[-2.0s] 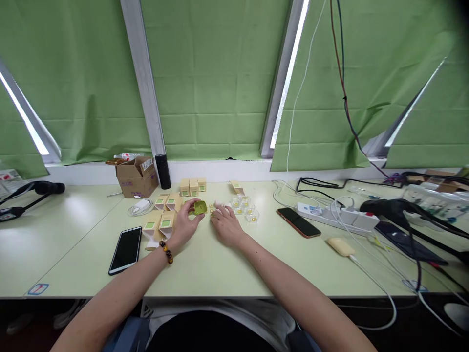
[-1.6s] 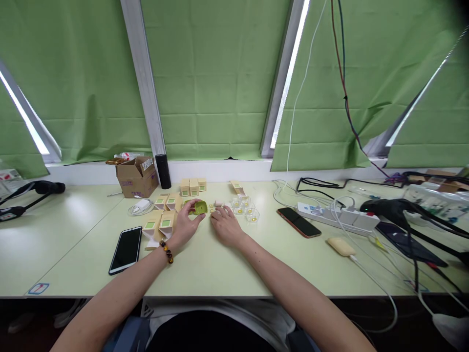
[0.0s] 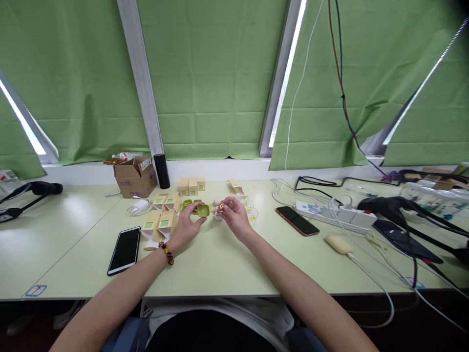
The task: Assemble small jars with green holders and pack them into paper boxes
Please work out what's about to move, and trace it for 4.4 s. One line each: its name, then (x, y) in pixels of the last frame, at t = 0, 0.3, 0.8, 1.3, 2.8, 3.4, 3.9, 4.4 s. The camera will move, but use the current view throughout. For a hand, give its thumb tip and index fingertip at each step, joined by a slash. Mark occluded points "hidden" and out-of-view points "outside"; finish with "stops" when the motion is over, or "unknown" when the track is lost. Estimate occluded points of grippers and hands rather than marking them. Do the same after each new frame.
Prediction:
green square holder: (203, 210) (203, 210) (206, 213) (207, 217) (209, 221) (209, 214) stops
tiny yellow insert: (221, 206) (218, 206) (210, 209) hidden hidden hidden hidden hidden
left hand: (205, 217)/(203, 204) (205, 218)/(205, 204) (207, 220)/(206, 206) (208, 221)/(210, 210) (211, 225)/(215, 214) (210, 221)/(211, 208) (203, 213)/(204, 211) (206, 213)/(205, 217)
right hand: (223, 203)/(224, 203) (222, 203)/(220, 205) (214, 213)/(209, 211) (214, 216)/(208, 216) (216, 217)/(214, 224) (215, 221)/(209, 205) (214, 219)/(214, 206) (210, 222)/(211, 209)

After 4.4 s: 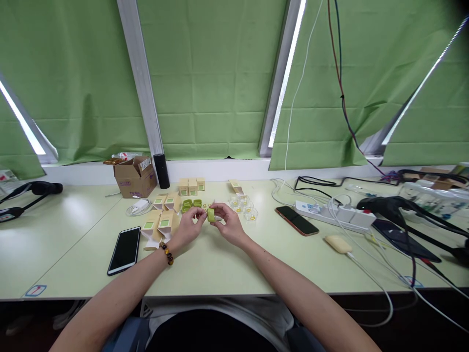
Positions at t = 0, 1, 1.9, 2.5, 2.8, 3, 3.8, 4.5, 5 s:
left hand: (206, 213)/(205, 217) (203, 211)/(203, 215) (208, 218)/(207, 206) stops
right hand: (210, 222)/(211, 209) (210, 220)/(213, 207) (213, 218)/(210, 205) (215, 218)/(207, 213) (214, 219)/(206, 212) (214, 220)/(206, 213) (215, 219)/(206, 214) (214, 219)/(207, 215) (216, 212)/(214, 211)

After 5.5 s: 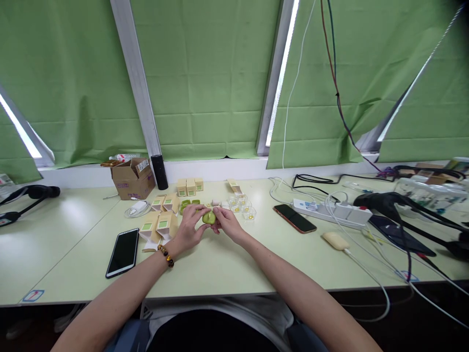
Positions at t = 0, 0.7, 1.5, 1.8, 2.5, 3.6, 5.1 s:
green square holder: (209, 218) (201, 209) (197, 208) (198, 209) (197, 207) (200, 210) (202, 214)
left hand: (208, 222)/(211, 210) (205, 218)/(200, 205) (203, 216)/(194, 203) (203, 216)/(195, 203) (203, 214)/(194, 203) (204, 217)/(198, 205) (204, 219)/(204, 206)
right hand: (213, 206)/(211, 218) (212, 210)/(214, 220) (221, 218)/(216, 211) (221, 217)/(217, 213) (216, 217)/(213, 213) (216, 211)/(220, 204) (209, 213)/(207, 207)

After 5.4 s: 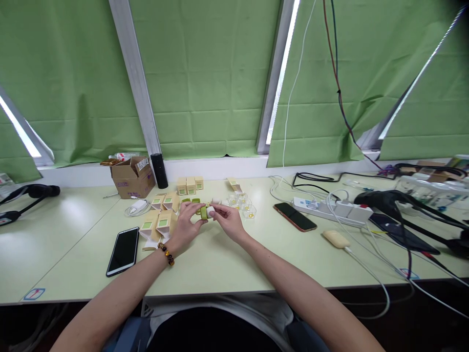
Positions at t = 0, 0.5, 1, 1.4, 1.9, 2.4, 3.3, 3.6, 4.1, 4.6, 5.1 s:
left hand: (205, 218)/(206, 205) (208, 218)/(208, 204) (207, 214)/(203, 200) (208, 216)/(212, 208) (207, 216)/(211, 213) (209, 215)/(211, 211) (208, 218)/(211, 211) (210, 216)/(212, 209) (209, 216)/(211, 210) (208, 215)/(211, 210) (200, 208)/(207, 212)
right hand: (209, 212)/(208, 206) (207, 213)/(209, 208) (206, 215)/(210, 209) (207, 220)/(203, 210) stops

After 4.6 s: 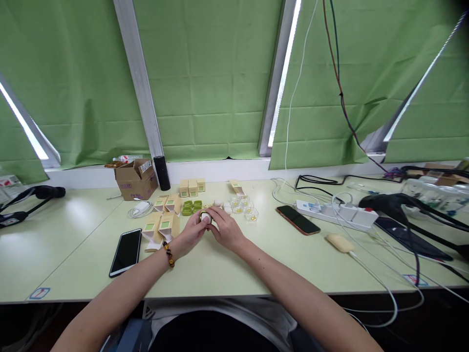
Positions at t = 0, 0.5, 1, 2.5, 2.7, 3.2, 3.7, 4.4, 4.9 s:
green square holder: (204, 215) (206, 212) (205, 212) (211, 219) (206, 211) (200, 207) stops
small white jar: (206, 219) (206, 215) (209, 211) (215, 222) (212, 214) (206, 208) stops
clear plastic cover with yellow label: (251, 215) (251, 215) (251, 215) (251, 215) (251, 215) (250, 217) (215, 219) (212, 215) (216, 212)
left hand: (210, 217)/(212, 212) (202, 210)/(208, 214) (205, 214)/(208, 212) (214, 227)/(212, 210) (211, 219)/(206, 206) (206, 213)/(202, 203) (201, 210)/(200, 202) stops
right hand: (209, 222)/(204, 209) (210, 221)/(208, 210) (211, 219)/(210, 207) (216, 210)/(208, 222) (220, 204)/(216, 217) (254, 216)/(251, 215) (216, 213)/(218, 218) (216, 207)/(213, 208) (220, 204)/(214, 203)

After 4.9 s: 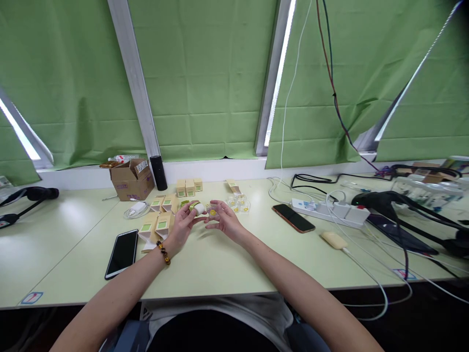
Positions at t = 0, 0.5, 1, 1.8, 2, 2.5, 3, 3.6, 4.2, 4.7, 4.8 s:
green square holder: (194, 206) (190, 204) (191, 203) (198, 208) (200, 210) (203, 212) (208, 214) (209, 211) stops
small white jar: (199, 208) (196, 205) (196, 205) (204, 211) (206, 213) (208, 216) (211, 217) hidden hidden hidden hidden
left hand: (197, 210)/(198, 202) (194, 207)/(193, 200) (195, 208)/(191, 198) (202, 215)/(199, 200) (204, 217)/(202, 203) (206, 219)/(205, 206) (205, 218)/(203, 201) (207, 222)/(206, 208) (205, 217)/(203, 205) stops
right hand: (217, 204)/(211, 203) (212, 217)/(216, 197) (210, 214)/(218, 200) (214, 203)/(207, 218) (213, 204)/(207, 220) (213, 204)/(208, 221) (214, 203)/(207, 221) (215, 204)/(204, 212) (207, 219)/(208, 204) stops

